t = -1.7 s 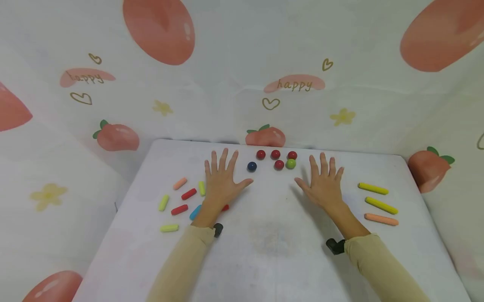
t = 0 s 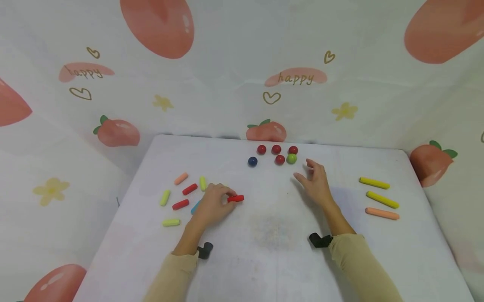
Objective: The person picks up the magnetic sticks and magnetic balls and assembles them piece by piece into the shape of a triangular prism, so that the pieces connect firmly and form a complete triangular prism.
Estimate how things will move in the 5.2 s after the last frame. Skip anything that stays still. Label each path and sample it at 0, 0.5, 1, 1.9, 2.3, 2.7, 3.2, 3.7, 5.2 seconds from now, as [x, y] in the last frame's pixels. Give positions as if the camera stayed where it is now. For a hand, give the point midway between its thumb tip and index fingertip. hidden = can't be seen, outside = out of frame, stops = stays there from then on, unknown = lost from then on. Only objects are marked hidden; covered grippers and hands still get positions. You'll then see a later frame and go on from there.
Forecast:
short red magnetic stick: [236, 198] [263, 190] [271, 192] [274, 187] [277, 189] [278, 192] stops
green magnetic ball: [292, 159] [292, 159] [292, 159] [292, 182] [292, 192] stops
dark blue magnetic ball: [253, 161] [253, 161] [253, 161] [253, 161] [253, 161] [253, 161] [253, 161] [253, 161] [261, 184]
left hand: [234, 200] [260, 192] [270, 193] [271, 188] [273, 191] [274, 195] [272, 195] [251, 164] [260, 186]
right hand: [300, 167] [296, 161] [292, 158] [291, 183] [291, 194] [289, 196] stops

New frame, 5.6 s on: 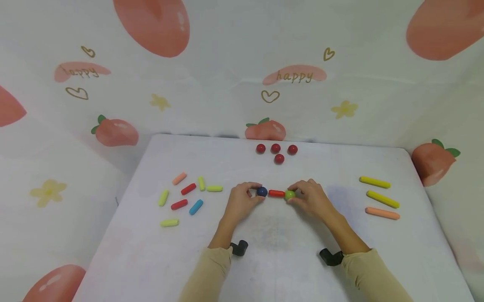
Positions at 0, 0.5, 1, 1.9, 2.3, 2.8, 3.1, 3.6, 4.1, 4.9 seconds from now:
short pale yellow magnetic stick: [215, 188] [215, 188] [216, 188] [219, 187] [245, 175] [267, 174] [268, 176] [268, 179] stops
left hand: [261, 193] [262, 194] [228, 183] [218, 188] [243, 176] [265, 176] [267, 178] [266, 182] [263, 191] [263, 196]
right hand: [287, 198] [287, 198] [287, 198] [287, 198] [286, 198] [287, 198] [286, 198] [286, 198] [285, 195] [276, 161]

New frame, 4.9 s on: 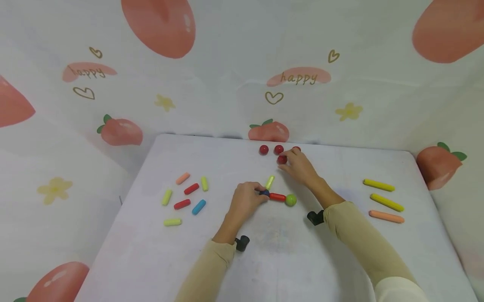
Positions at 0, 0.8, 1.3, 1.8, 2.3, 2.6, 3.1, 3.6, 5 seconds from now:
short red magnetic stick: [278, 197] [278, 197] [277, 198] [276, 200] [273, 192] [273, 189] [271, 179] stops
green magnetic ball: [291, 200] [291, 200] [290, 202] [288, 208] [276, 205] [272, 202] [265, 190] stops
dark blue magnetic ball: [265, 194] [265, 194] [265, 194] [265, 192] [269, 179] [272, 177] [277, 169] stops
short pale yellow magnetic stick: [270, 182] [270, 182] [271, 183] [276, 185] [282, 182] [285, 184] [283, 180] stops
red magnetic ball: [282, 159] [282, 171] [280, 174] [285, 177] [295, 183] [296, 189] [290, 190] stops
short pale yellow magnetic stick: [205, 184] [205, 184] [205, 184] [205, 184] [205, 184] [205, 184] [205, 184] [205, 184] [254, 182]
left hand: [266, 196] [266, 197] [266, 196] [266, 193] [271, 196] [271, 200] [261, 187] [208, 177] [255, 182]
right hand: [280, 162] [280, 171] [278, 173] [282, 177] [292, 186] [293, 192] [287, 193] stops

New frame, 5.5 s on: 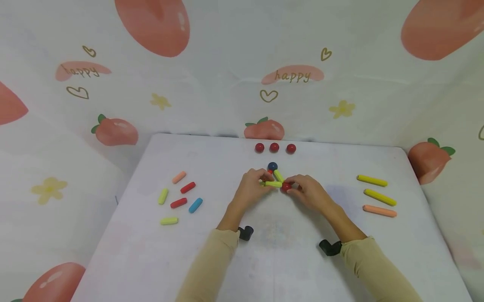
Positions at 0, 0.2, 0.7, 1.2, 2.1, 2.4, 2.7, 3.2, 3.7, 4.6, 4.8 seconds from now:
short blue magnetic stick: [195, 205] [195, 205] [195, 205] [195, 205] [195, 205] [195, 204] [195, 203] [218, 186] [259, 180] [260, 183] [261, 184]
left hand: [272, 185] [274, 187] [271, 187] [258, 187] [247, 186] [203, 192] [197, 202] [219, 186] [259, 179] [260, 185] [261, 187]
right hand: [285, 188] [285, 188] [284, 189] [281, 188] [283, 190] [282, 189] [282, 190] [282, 189] [282, 189] [282, 189] [286, 173]

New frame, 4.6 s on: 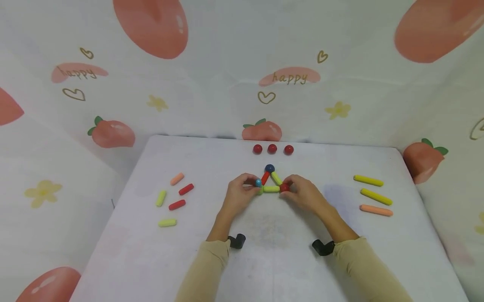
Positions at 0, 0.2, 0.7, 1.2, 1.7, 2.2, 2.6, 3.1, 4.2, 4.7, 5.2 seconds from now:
short red magnetic stick: [265, 178] [265, 178] [265, 178] [265, 178] [266, 178] [268, 179] [269, 179] [279, 181] [285, 182] stops
green magnetic ball: [259, 190] hidden hidden hidden hidden hidden hidden [267, 178] [277, 174] stops
dark blue magnetic ball: [269, 169] [269, 169] [269, 169] [269, 169] [269, 169] [269, 169] [276, 171] [294, 180] [290, 192] stops
short pale yellow magnetic stick: [276, 179] [276, 179] [276, 179] [276, 179] [276, 179] [278, 181] [280, 183] [283, 192] stops
red magnetic ball: [284, 189] [285, 189] [285, 189] [285, 189] [285, 189] [285, 189] [285, 195] [275, 201] [268, 196] stops
short blue magnetic stick: [259, 184] [260, 185] [260, 185] [260, 184] [261, 185] [260, 186] [259, 185] [269, 172] [279, 169] stops
red magnetic ball: [288, 150] [288, 150] [288, 151] [283, 157] [264, 175] [261, 178] [260, 177] [270, 165] [281, 161] stops
short red magnetic stick: [186, 189] [186, 189] [186, 189] [186, 189] [186, 189] [186, 189] [186, 189] [186, 189] hidden [186, 186] [219, 172]
left hand: [258, 186] [259, 188] [259, 189] [259, 189] [260, 189] [259, 188] [259, 186] [265, 194] [194, 176] [186, 185] [219, 173]
right hand: [280, 190] [284, 173] [288, 152] [283, 160] [265, 179] [265, 174] [271, 171] [286, 183] [286, 194] stops

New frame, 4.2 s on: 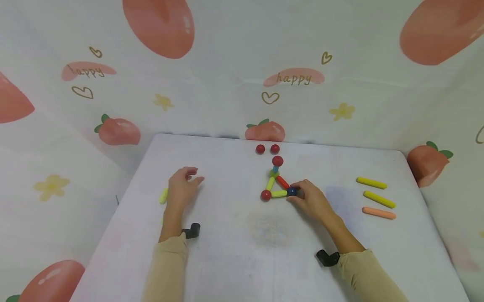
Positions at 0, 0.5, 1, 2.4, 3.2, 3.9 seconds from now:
short red magnetic stick: hidden [189, 184] [221, 171] [275, 189] stops
red magnetic ball: [260, 149] [260, 149] [260, 149] [260, 149] [261, 149] [260, 161]
left hand: [197, 174] [189, 183] [222, 171] [260, 162] [260, 147] [260, 161]

